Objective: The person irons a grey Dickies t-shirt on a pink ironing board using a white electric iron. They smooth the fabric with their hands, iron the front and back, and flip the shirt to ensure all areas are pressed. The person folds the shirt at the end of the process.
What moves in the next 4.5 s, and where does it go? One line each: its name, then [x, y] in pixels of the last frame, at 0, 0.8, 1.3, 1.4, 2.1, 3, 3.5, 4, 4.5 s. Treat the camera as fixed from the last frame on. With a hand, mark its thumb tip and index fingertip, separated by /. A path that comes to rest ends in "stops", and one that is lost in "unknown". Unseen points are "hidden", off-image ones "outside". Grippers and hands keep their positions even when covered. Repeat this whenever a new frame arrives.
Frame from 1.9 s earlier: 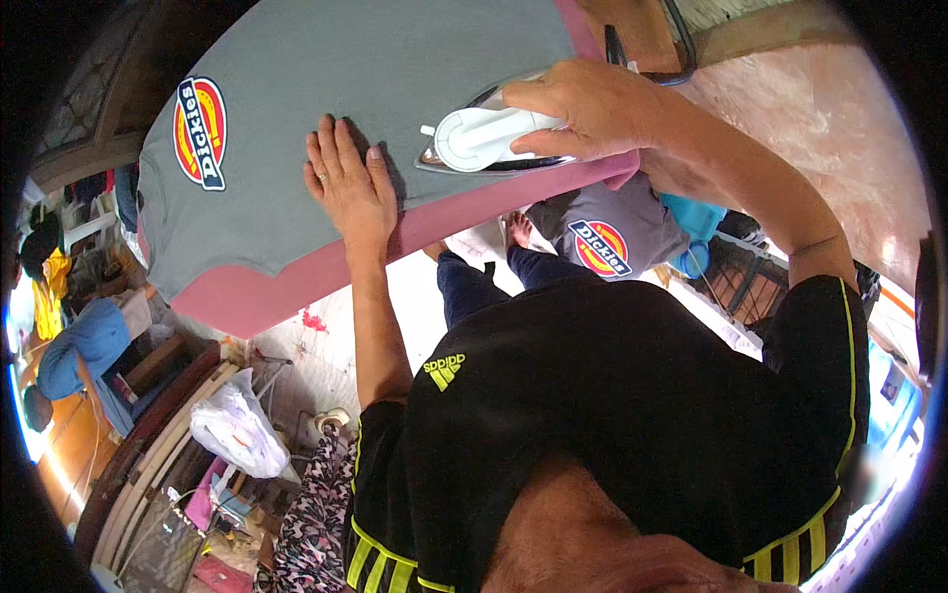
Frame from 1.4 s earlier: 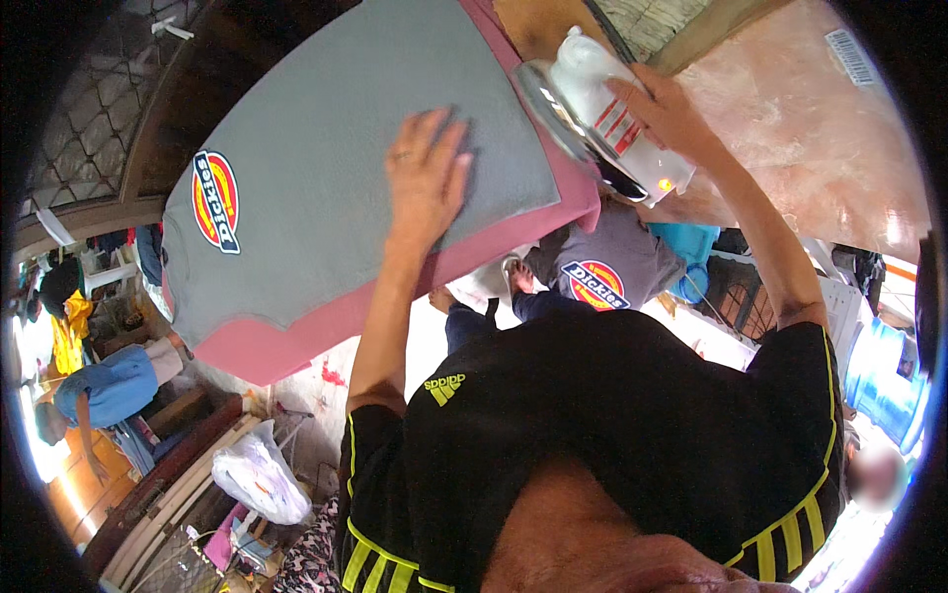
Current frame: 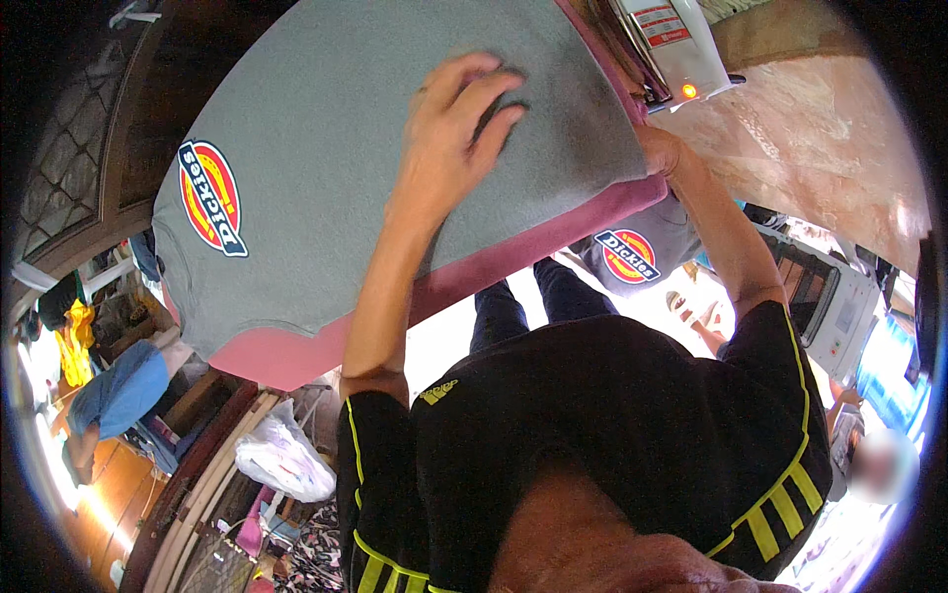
grey sleeveless Dickies t-shirt: [363, 156] [363, 156] [363, 156] [342, 172] [330, 167] [359, 216] [372, 203] [359, 204] [352, 205]
left hand: [515, 113]/[513, 87] [418, 209]/[370, 183] [257, 323]/[238, 298] [243, 328]/[228, 302] [225, 351]/[217, 336] [277, 370]/[254, 361] [192, 284]/[183, 276] [179, 287]/[182, 290] [192, 290]/[192, 291]
right hand: [591, 171]/[571, 153] [614, 137]/[583, 111] [639, 188]/[624, 130] [647, 174]/[616, 134] [694, 155]/[692, 143] [642, 217]/[620, 188] [240, 124]/[232, 105] [241, 113]/[234, 105] [203, 276]/[191, 280]

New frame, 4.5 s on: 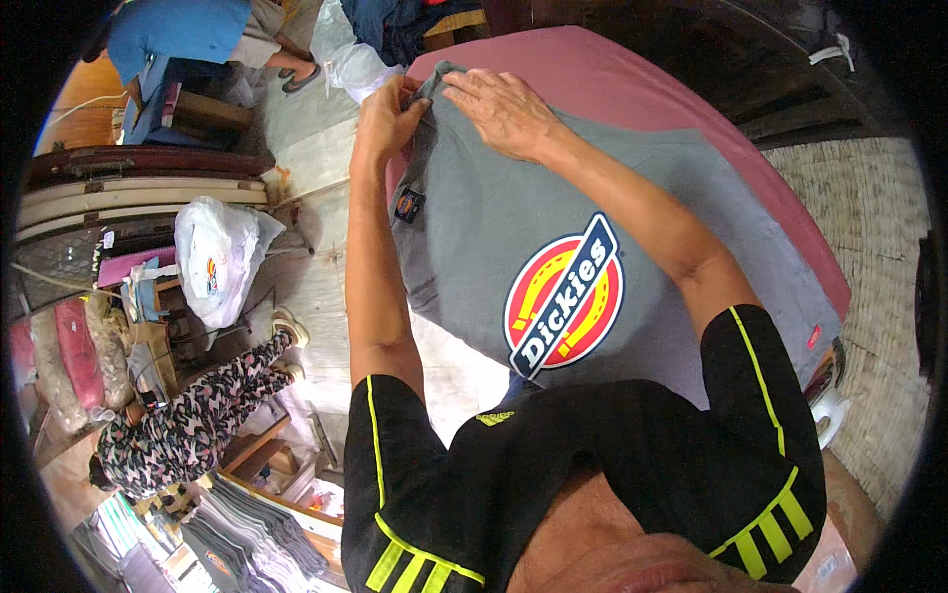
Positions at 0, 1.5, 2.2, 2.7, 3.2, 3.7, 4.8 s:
white electric iron: [829, 415] [829, 415] [829, 415] [800, 426] [753, 446] [786, 417] [821, 354]
grey sleeveless Dickies t-shirt: [630, 274] [647, 284] [665, 278] stops
left hand: [430, 93]/[418, 88] [706, 215]/[717, 164] [805, 325]/[826, 299] [804, 317]/[826, 289] [804, 302]/[823, 283] [806, 288]/[823, 274] [805, 250]/[810, 238]
right hand: [468, 110]/[448, 90] [825, 309]/[835, 301] [847, 342]/[852, 337] [820, 407]/[818, 407] [750, 448]/[765, 443] [801, 401]/[811, 397] [848, 316]/[845, 316]

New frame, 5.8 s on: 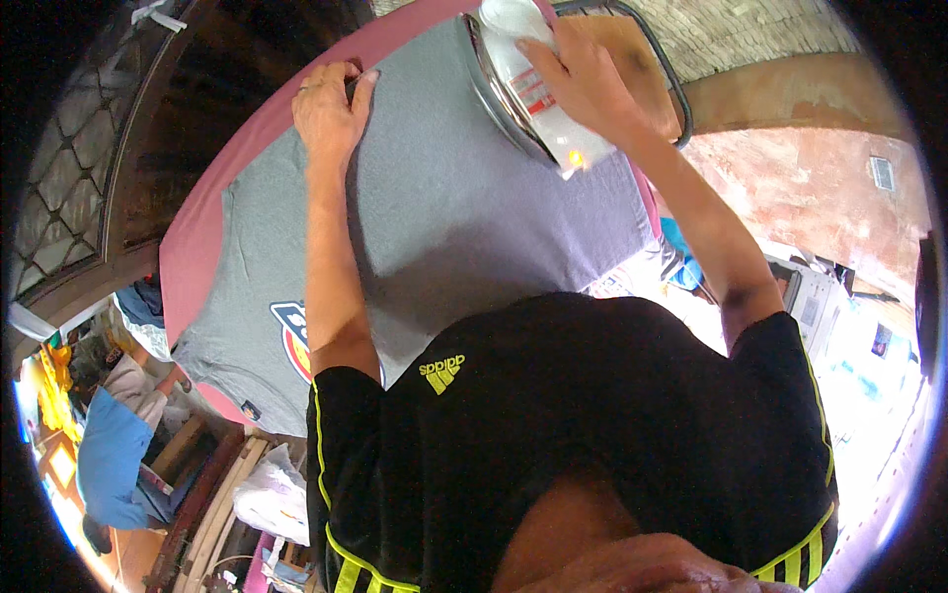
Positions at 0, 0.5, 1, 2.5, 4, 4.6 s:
white electric iron: [530, 89] [518, 7] [332, 117] [405, 235] [554, 168] [590, 207]
grey sleeveless Dickies t-shirt: [388, 230] [400, 236] [395, 250] stops
left hand: [376, 74]/[353, 73] [228, 191]/[228, 191] [223, 178]/[222, 176] [258, 278]/[224, 281] [275, 251]/[229, 249] [273, 259]/[227, 258]
right hand: [520, 48]/[538, 37] outside [310, 112]/[311, 85] [373, 253]/[375, 213] [535, 145]/[542, 108] [588, 193]/[600, 153]

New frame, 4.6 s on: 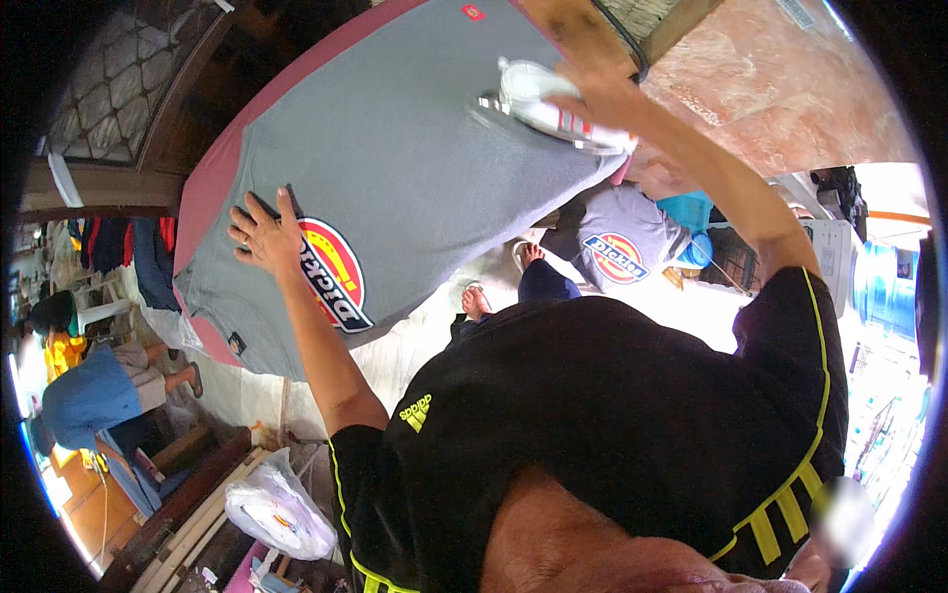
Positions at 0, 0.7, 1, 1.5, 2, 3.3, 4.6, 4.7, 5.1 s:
white electric iron: [551, 111] [358, 114] [304, 114] [387, 54] [509, 34] [307, 149] [210, 219] [204, 236] [198, 257]
grey sleeveless Dickies t-shirt: [407, 185] [407, 185] [407, 185] [407, 185] [407, 185] [407, 185] [379, 184] stops
left hand: [283, 191]/[245, 194] [313, 205]/[272, 205] [314, 198]/[272, 198] [315, 199]/[274, 197] [389, 133]/[336, 119] [240, 252]/[222, 258] [185, 272]/[183, 281] [185, 276]/[183, 281] [192, 304]/[187, 308]
right hand: [547, 100]/[553, 72] [328, 111]/[345, 87] [257, 105]/[277, 88] [348, 36]/[366, 23] [494, 7]/outside [280, 152]/[283, 129] [196, 226]/[197, 202] [190, 242]/[190, 218] [173, 271]/[173, 246]

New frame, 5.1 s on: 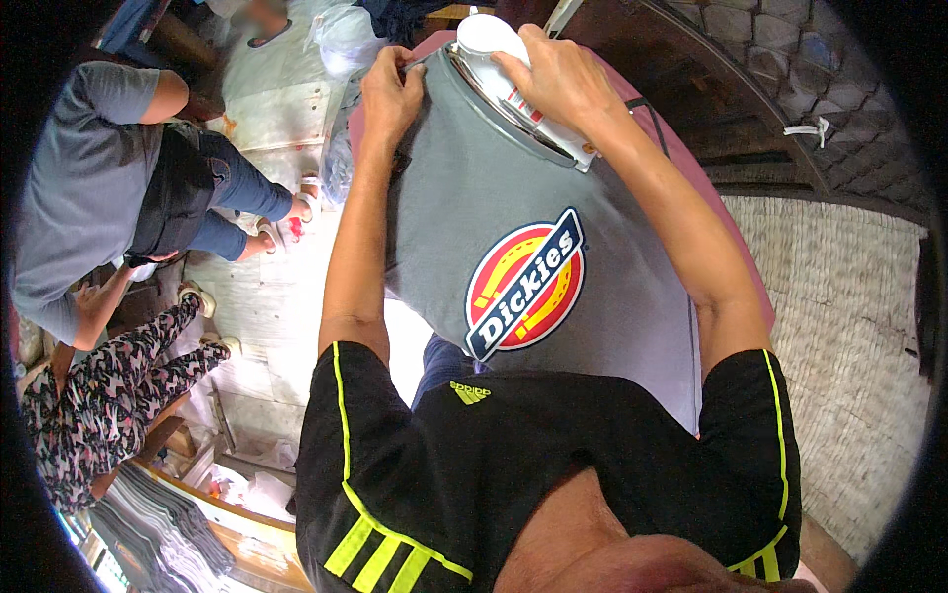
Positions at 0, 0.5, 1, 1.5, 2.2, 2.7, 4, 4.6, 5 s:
white electric iron: [512, 95] [497, 79] [499, 74] [498, 82] [498, 107] [504, 114] [524, 107] [774, 291] [675, 232]
grey sleeveless Dickies t-shirt: [600, 289] [580, 296] [585, 301] [588, 297] [574, 297] [578, 308] [579, 292] [586, 297] [586, 297]
left hand: [417, 65]/[407, 55] [420, 64]/[410, 57] [416, 57]/[406, 54] [409, 63]/[403, 59] [425, 82]/[418, 78] [431, 92]/[427, 86] [425, 82]/[422, 78] [595, 185]/[602, 153] [608, 193]/[622, 161]
right hand: [492, 57]/[520, 46] [482, 34]/[514, 29] [480, 34]/[509, 26] [485, 52]/[512, 41] [490, 76]/[518, 71] [496, 87]/[522, 79] [512, 75]/[532, 67] [796, 269]/[796, 264] [691, 223]/[703, 218]

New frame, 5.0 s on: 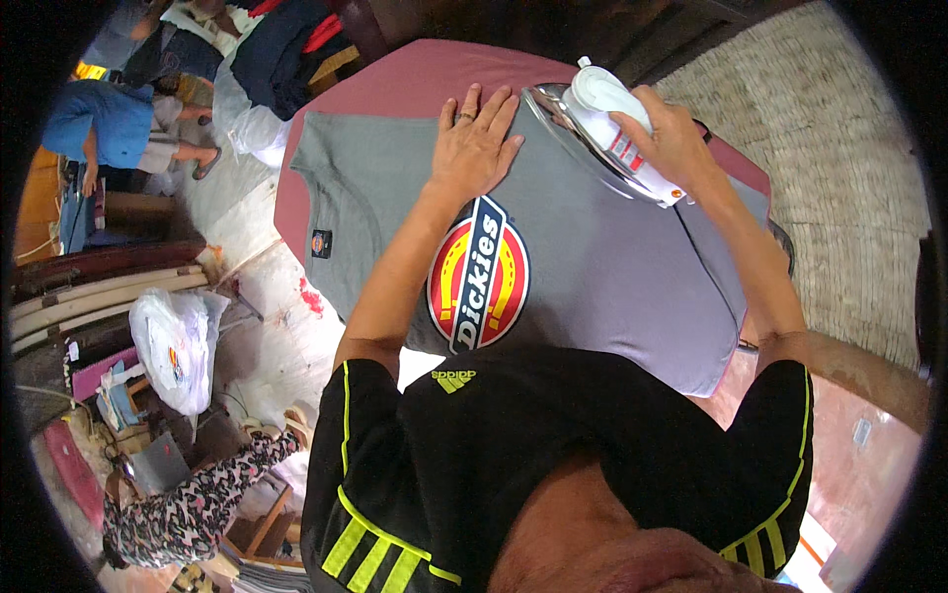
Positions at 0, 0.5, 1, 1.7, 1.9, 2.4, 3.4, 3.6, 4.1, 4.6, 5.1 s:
white electric iron: [607, 136] [504, 126] [375, 127] [341, 124] [337, 125] [386, 102] [622, 276] [592, 243] [594, 352] [674, 340] [743, 271]
grey sleeveless Dickies t-shirt: [560, 259] [560, 259] [551, 252] [537, 224] [546, 231] [567, 265] [562, 281] stops
left hand: [519, 138]/[514, 99] [377, 116]/[322, 94] [309, 124]/[302, 131] [322, 158]/[314, 158] [323, 161]/[316, 160] [289, 158]/[283, 159] [551, 351]/[543, 335] [468, 285]/[430, 253] [489, 282]/[443, 237] [499, 284]/[465, 235] [634, 329]/[636, 269]
right hand: [617, 116]/[632, 104] [507, 115]/[522, 96] [353, 114]/[376, 89] [319, 118]/[337, 96] [315, 121]/[333, 97] [342, 76]/[361, 51] [622, 253]/[629, 224] [581, 194]/[597, 178] [605, 329]/[624, 314] [699, 318]/[711, 307] [763, 250]/[774, 242]

